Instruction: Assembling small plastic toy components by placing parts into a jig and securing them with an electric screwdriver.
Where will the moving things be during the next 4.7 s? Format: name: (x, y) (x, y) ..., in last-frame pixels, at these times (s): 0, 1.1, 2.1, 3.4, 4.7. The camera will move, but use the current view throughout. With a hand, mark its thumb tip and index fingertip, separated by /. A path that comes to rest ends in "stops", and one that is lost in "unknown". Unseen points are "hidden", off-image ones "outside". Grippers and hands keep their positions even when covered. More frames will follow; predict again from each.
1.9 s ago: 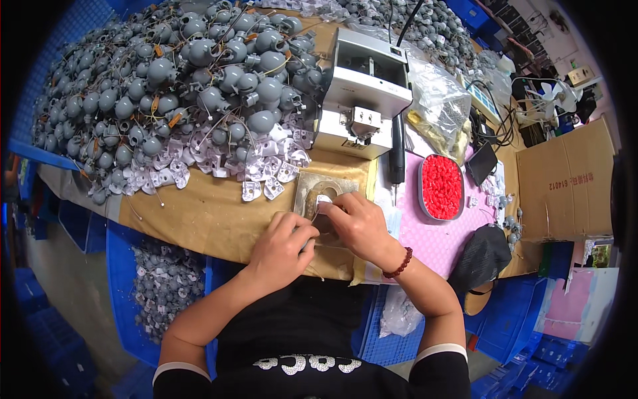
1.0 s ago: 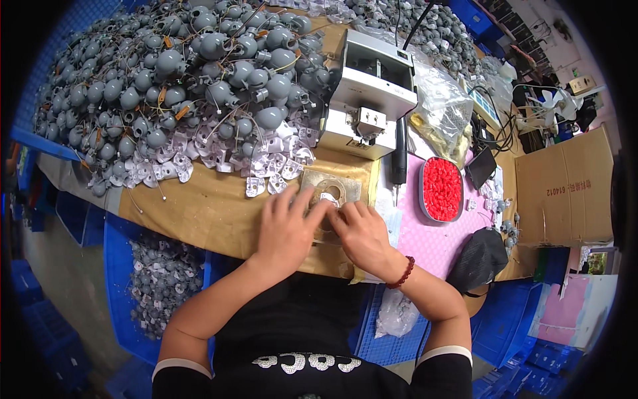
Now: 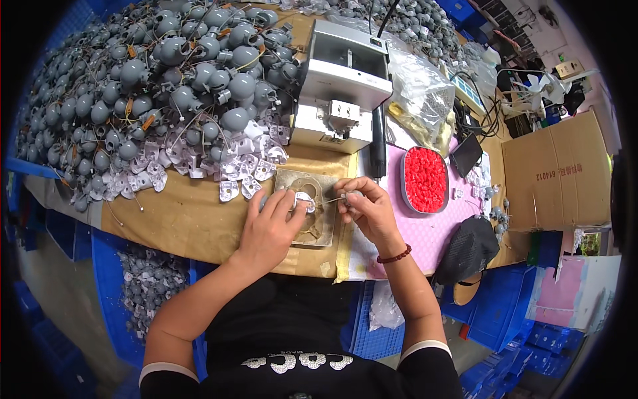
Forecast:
black electric screwdriver: (378, 145) (378, 145) (443, 61) (388, 160) (380, 138)
grey wired toy ball assembly: (344, 198) (310, 191) (306, 195) (303, 200) (311, 204)
left hand: (288, 221)/(299, 204) (300, 213)/(304, 191) (302, 211)/(307, 189) (301, 209)/(302, 194) (300, 215)/(307, 197)
right hand: (347, 198)/(345, 187) (304, 201)/(320, 170) (370, 75)/(401, 53) (311, 188)/(347, 129) (315, 200)/(316, 189)

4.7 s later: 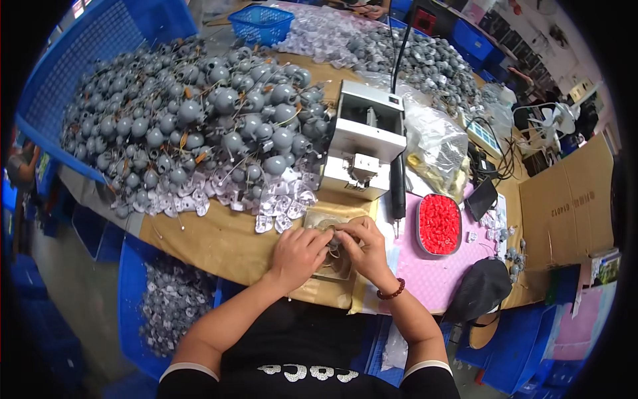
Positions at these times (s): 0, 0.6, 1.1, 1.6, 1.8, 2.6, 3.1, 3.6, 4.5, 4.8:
grey wired toy ball assembly: (333, 240) (302, 243) hidden hidden hidden hidden hidden hidden hidden hidden
white plastic toy plate: hidden hidden hidden hidden hidden (326, 249) (324, 235) stops
small red plastic insert: hidden hidden hidden hidden hidden (399, 218) (363, 229) (326, 240) stops
grey wired toy ball assembly: hidden hidden hidden hidden hidden hidden hidden (220, 103) (321, 268) (297, 266)
left hand: (323, 250)/(330, 234) (280, 258)/(293, 240) (225, 260)/(237, 243) (251, 237)/(258, 226) (253, 243)/(260, 233) (319, 260)/(319, 252) (313, 238)/(314, 221) (232, 111)/(225, 109) (331, 275)/(333, 230) (310, 269)/(310, 252)
right hand: (337, 238)/(338, 228) (326, 227)/(320, 227) (429, 213)/(428, 206) (426, 218)/(425, 214) (431, 220)/(430, 217) (403, 230)/(403, 222) (328, 249)/(329, 242) (329, 248)/(330, 235) (344, 263)/(339, 247) (341, 253)/(336, 244)

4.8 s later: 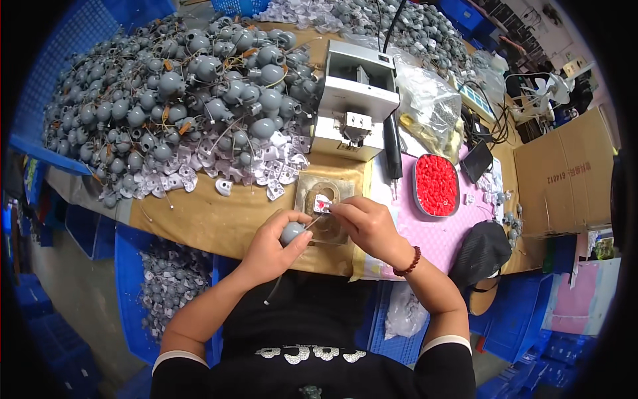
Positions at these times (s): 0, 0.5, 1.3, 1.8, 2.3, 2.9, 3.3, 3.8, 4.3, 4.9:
black electric screwdriver: (393, 147) (393, 147) (393, 147) (393, 147) (393, 147) (392, 147) (461, 131) (390, 63) (389, 139) (388, 159)
grey wired toy ball assembly: (293, 234) (299, 236) (362, 217) (364, 193) (329, 195) (327, 197) (324, 195) (327, 195) (324, 201) (325, 203)
left hand: (307, 237)/(306, 218) (309, 241)/(311, 225) (314, 226)/(322, 205) (314, 224)/(322, 206) (314, 222)/(318, 210) (321, 210)/(327, 192) (319, 211)/(324, 193) (321, 211)/(324, 192) (319, 211)/(323, 193) (320, 211)/(321, 198)
right hand: (338, 217)/(333, 208) (332, 221)/(324, 209) (368, 222)/(363, 204) (362, 204)/(361, 185) (324, 204)/(335, 195) (388, 142)/(403, 125) (412, 121)/(438, 105) (351, 86)/(367, 74) (328, 168)/(341, 158) (326, 185)/(353, 136)

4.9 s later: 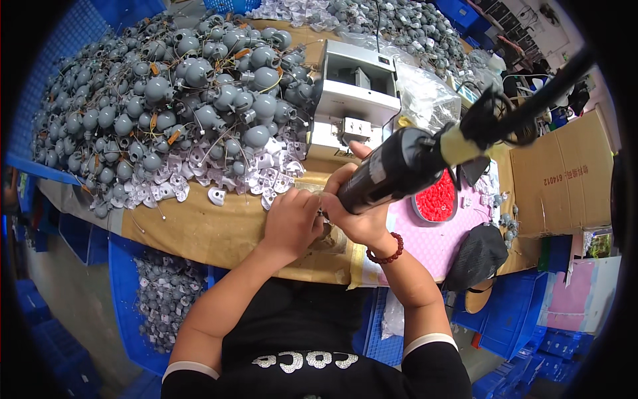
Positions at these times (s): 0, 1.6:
black electric screwdriver: (389, 172) (396, 150)
left hand: (316, 220)/(317, 208) (296, 236)/(306, 221)
right hand: (323, 198)/(351, 147) (346, 192)/(344, 185)

